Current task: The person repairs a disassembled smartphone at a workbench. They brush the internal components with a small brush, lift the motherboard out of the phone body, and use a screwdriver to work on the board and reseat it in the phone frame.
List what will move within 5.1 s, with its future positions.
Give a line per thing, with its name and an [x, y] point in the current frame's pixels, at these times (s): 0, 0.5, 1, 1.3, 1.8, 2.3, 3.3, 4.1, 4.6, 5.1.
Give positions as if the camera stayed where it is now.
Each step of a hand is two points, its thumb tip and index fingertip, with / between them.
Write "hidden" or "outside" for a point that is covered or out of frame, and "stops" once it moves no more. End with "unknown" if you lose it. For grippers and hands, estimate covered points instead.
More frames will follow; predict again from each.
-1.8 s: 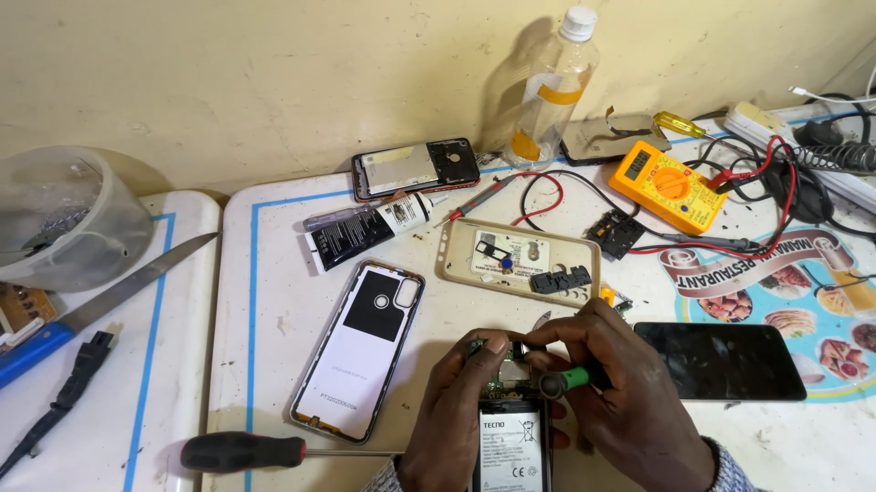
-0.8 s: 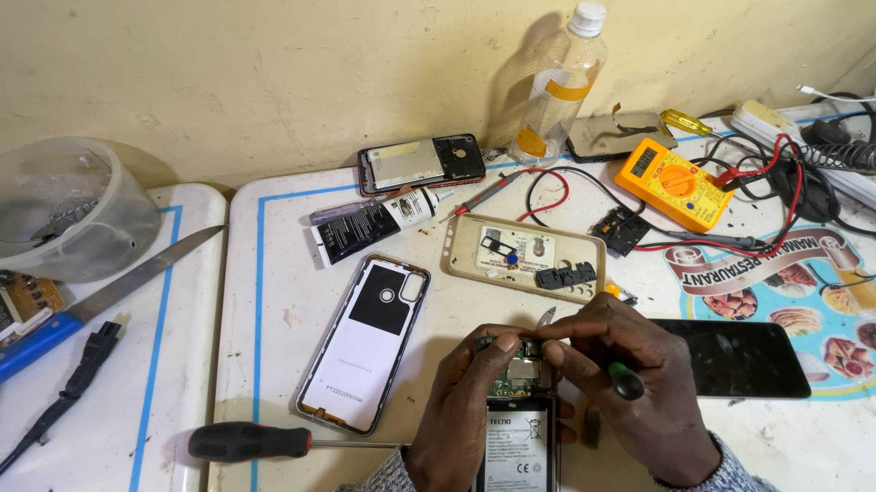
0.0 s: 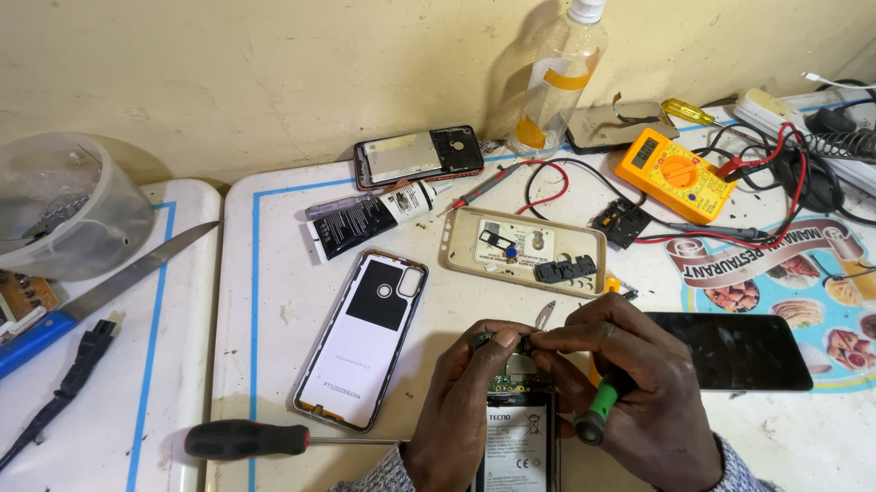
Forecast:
opened Tecno smartphone: [517, 421] [519, 422] [524, 433] [527, 433] [524, 430] [519, 423] [513, 422] [488, 409] [474, 401] [486, 409]
green-handled screwdriver: [604, 398] [603, 401] [566, 410] [568, 395] [634, 376] [631, 362] [659, 315] [599, 334] [593, 316] [540, 321]
tiny black square gasket: hidden hidden hidden hidden [548, 341] [554, 340] [575, 311] [528, 318] [528, 318] [536, 309]
left hand: [505, 330]/[535, 345] [501, 329]/[521, 333] [524, 367]/[544, 362] [524, 377]/[551, 363] [527, 370]/[545, 357] [530, 369]/[539, 345] [517, 363]/[553, 346] [478, 346]/[524, 340] [458, 333]/[514, 340] [485, 347]/[520, 336]
right hand: [543, 356]/[532, 336] [576, 366]/[527, 340] [596, 413]/[532, 347] [604, 405]/[543, 354] [567, 354]/[544, 335] [558, 350]/[546, 324] [583, 323]/[583, 307] [557, 359]/[556, 343] [548, 324]/[539, 309] [555, 335]/[543, 309]

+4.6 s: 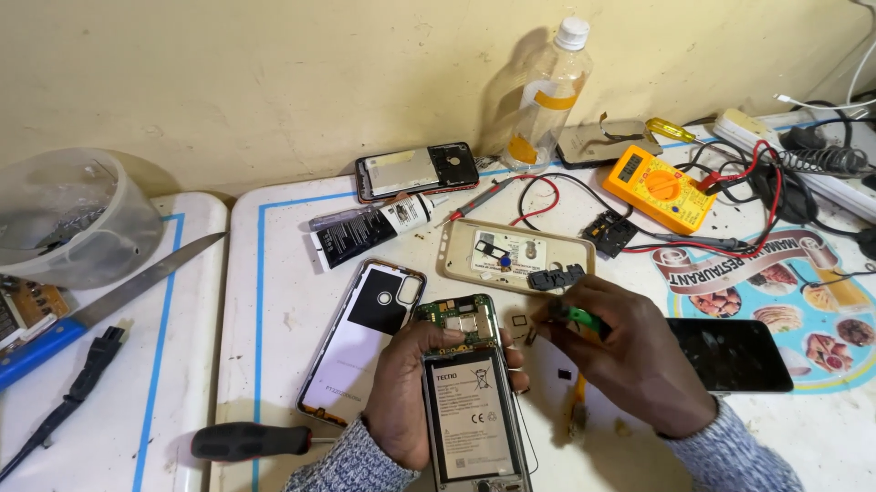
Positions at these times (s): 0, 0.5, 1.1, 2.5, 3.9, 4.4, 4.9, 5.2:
opened Tecno smartphone: [469, 399] [481, 405] [482, 406] [485, 406] [464, 400] [470, 403] [476, 409] [487, 413]
green-handled screwdriver: [580, 318] [532, 325] [572, 300] [558, 309] [555, 358] [557, 367] [603, 322] [594, 325]
tiny black square gasket: [519, 321] [527, 312] [537, 301] [505, 319] hidden hidden hidden hidden
tiny metal earpiece speaker: hidden hidden hidden hidden hidden hidden [556, 346] [535, 343]
left hand: [454, 335]/[507, 342] [479, 346]/[512, 337] [483, 344]/[497, 337] [487, 345]/[496, 329] [462, 338]/[513, 350] [466, 344]/[507, 352] [479, 344]/[478, 344] [496, 349]/[508, 334]
right hand: [539, 326]/[531, 312] [547, 339]/[535, 314] [542, 297]/[556, 319] [508, 320]/[521, 315] [530, 389]/[558, 389] [535, 385]/[548, 391] [565, 357]/[569, 342] [542, 351]/[541, 335]

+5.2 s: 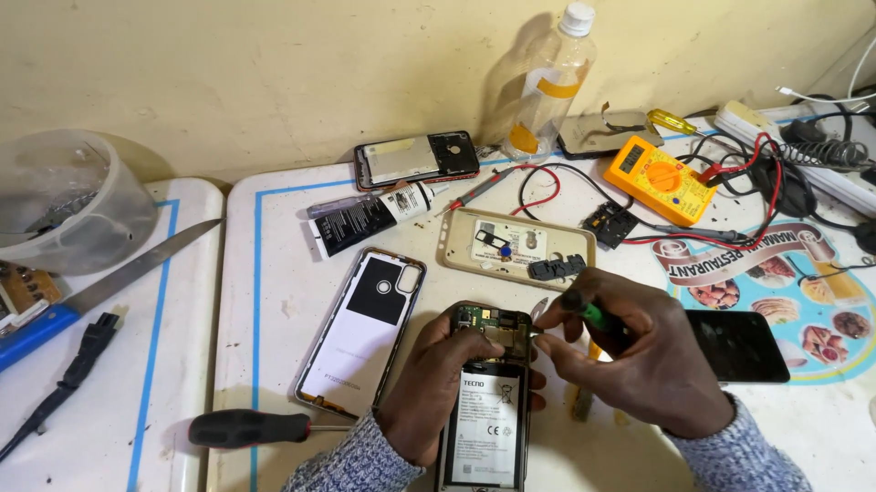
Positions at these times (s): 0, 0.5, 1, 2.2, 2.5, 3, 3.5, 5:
green-handled screwdriver: [595, 316] [554, 315] [551, 330] [567, 315] [555, 320] [567, 298] [583, 297] [602, 310]
tiny metal earpiece speaker: [535, 333] [510, 321] [511, 325] [510, 324] [506, 318] [510, 321] [509, 322] hidden
right hand: [542, 341]/[541, 325] [518, 333]/[539, 322] [524, 334]/[536, 338] [523, 327]/[520, 316] [529, 324]/[522, 311] [537, 298]/[536, 304] [557, 305]/[547, 298] [562, 314]/[553, 307]

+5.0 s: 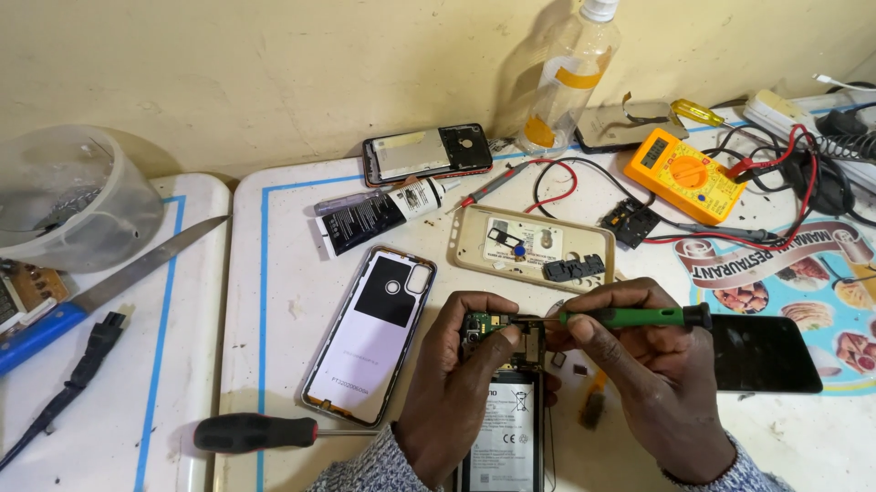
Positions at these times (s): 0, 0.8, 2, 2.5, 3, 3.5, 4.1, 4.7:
green-handled screwdriver: [623, 317] [623, 317] [634, 317] [630, 319] [625, 320] [624, 320] [673, 287] [586, 312]
right hand: [580, 320]/[569, 312] [582, 325]/[573, 309] [590, 321]/[579, 319] [584, 321]/[571, 309] [579, 320]/[564, 309] [578, 321]/[561, 316] [628, 295]/[623, 290] [582, 353]/[579, 335]

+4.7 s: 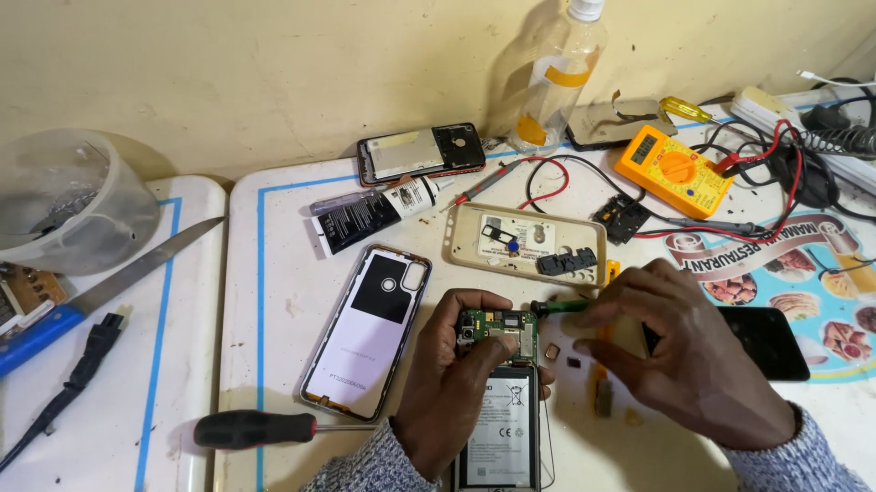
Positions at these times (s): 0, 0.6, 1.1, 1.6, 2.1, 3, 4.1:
opened Tecno smartphone: [497, 405] [497, 404] [495, 407] [496, 407] [496, 406] [515, 427] [514, 416]
green-handled screwdriver: [578, 306] [546, 312] stops
tiny copper-edged phone component: [552, 351] [574, 333] [595, 316] [563, 332] [558, 329] [449, 281] hidden
left hand: [512, 338]/[510, 312] [509, 334]/[508, 312] [513, 338]/[512, 314] [507, 336]/[509, 313] [514, 339]/[511, 313] [541, 393]/[551, 363] [537, 367]/[543, 337]
right hand: [575, 346]/[571, 329] [560, 361]/[552, 354] [618, 322]/[587, 301] [584, 330]/[564, 319] [574, 335]/[560, 312] [468, 289]/[447, 279] [567, 342]/[567, 323]

